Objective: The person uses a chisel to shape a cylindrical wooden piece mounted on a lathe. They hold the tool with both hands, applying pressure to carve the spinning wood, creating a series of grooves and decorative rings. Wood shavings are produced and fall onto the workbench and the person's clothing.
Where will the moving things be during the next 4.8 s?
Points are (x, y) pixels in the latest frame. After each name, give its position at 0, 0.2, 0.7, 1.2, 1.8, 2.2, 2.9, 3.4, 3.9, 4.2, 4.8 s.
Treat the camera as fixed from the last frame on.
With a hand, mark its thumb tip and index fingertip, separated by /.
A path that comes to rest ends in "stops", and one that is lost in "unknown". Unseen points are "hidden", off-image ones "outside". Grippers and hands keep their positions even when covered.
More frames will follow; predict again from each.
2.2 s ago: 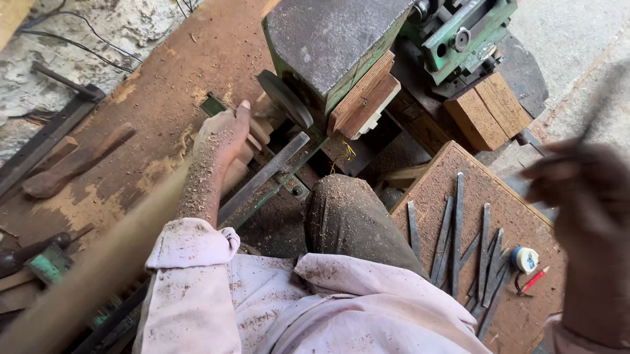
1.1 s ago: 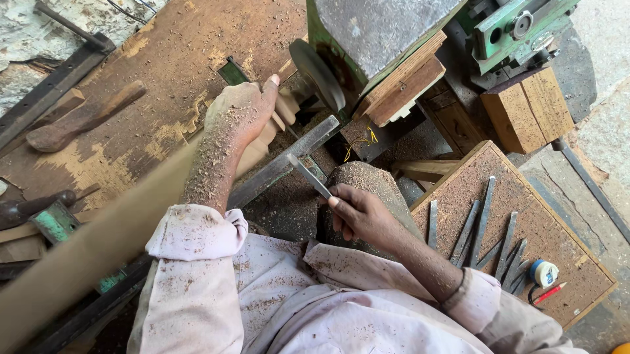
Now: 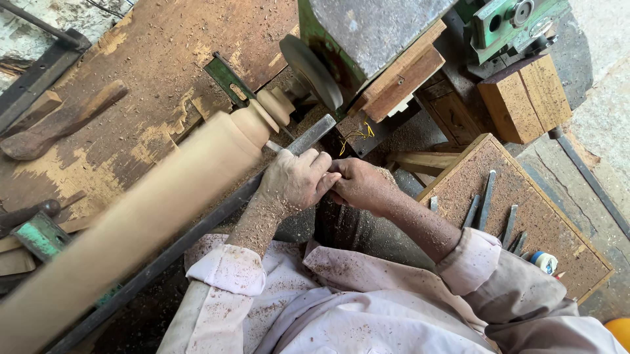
right hand: (330, 182)/(325, 186) (330, 181)/(326, 184) (327, 180)/(320, 182) (323, 179)/(319, 188) (323, 182)/(320, 193) (320, 181)/(316, 193) (314, 180)/(319, 196) (318, 185)/(313, 191) (312, 184)/(311, 194) (314, 185)/(312, 193) (317, 177)/(319, 195)

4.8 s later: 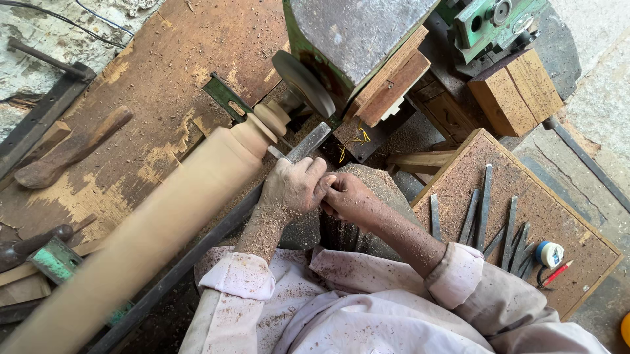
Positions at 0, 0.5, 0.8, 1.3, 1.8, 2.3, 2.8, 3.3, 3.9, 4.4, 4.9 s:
flat steel chisel: (309, 178) (311, 173) (311, 174) (310, 176) (311, 183) (377, 272) (395, 276) (468, 223) (470, 235) stops
left hand: (333, 175)/(319, 172) (332, 176)/(317, 172) (333, 177)/(317, 173) (333, 178)/(317, 173) (335, 182)/(319, 178) (397, 253)/(376, 245) (375, 262)/(376, 244) (325, 269)/(316, 262) (308, 292)/(298, 290) (304, 298)/(289, 295) (304, 295)/(286, 295)
right hand: (317, 184)/(321, 202) (322, 186)/(322, 198) (322, 188)/(322, 199) (320, 188)/(322, 200) (323, 194)/(326, 202) (379, 263)/(377, 271) (387, 253)/(383, 263) (455, 220)/(443, 211) (453, 231)/(460, 219) (492, 235)/(498, 230) (478, 250)/(488, 236)

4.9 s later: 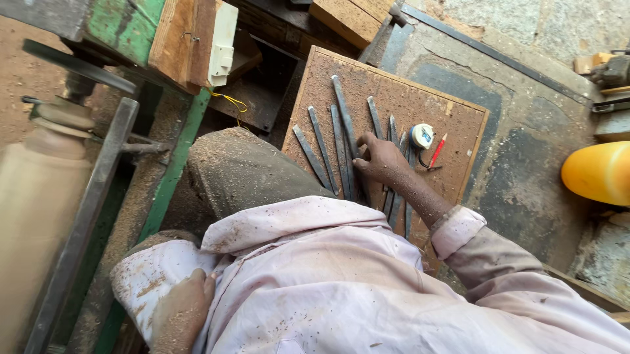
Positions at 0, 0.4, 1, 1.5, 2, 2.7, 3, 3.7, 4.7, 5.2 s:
flat steel chisel with bright tip: (379, 136) (384, 146) (327, 135) (176, 138) (168, 134) (167, 130) (165, 126) (163, 125) (164, 131) (163, 125)
left hand: (211, 277)/(199, 285) (209, 277)/(196, 284) (230, 223)/(221, 213) (189, 142)/(170, 108) (178, 129)/(166, 113) (181, 125)/(168, 118) (179, 125)/(167, 114) (176, 123)/(164, 119) (172, 122)/(161, 117) (177, 121)/(160, 118)
right hand: (356, 162)/(362, 146) (382, 146)/(390, 136) (332, 145)/(326, 132) (187, 145)/(193, 142) (174, 131)/(187, 134) (175, 130)/(189, 131) (175, 130)/(188, 131) (171, 129)/(186, 133) (174, 131)/(187, 133) (168, 128)/(185, 134)

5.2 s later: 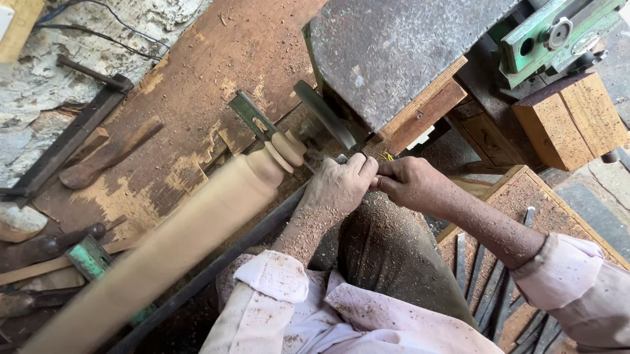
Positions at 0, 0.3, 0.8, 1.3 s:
flat steel chisel with bright tip: (360, 171) (360, 171) (461, 235) (486, 269)
left hand: (379, 179)/(366, 169) (376, 178)/(365, 171) (354, 263)/(364, 241) (340, 285)/(341, 279)
right hand: (370, 182)/(373, 186) (371, 182)/(375, 189) (465, 249)/(453, 253) (485, 281)/(492, 274)

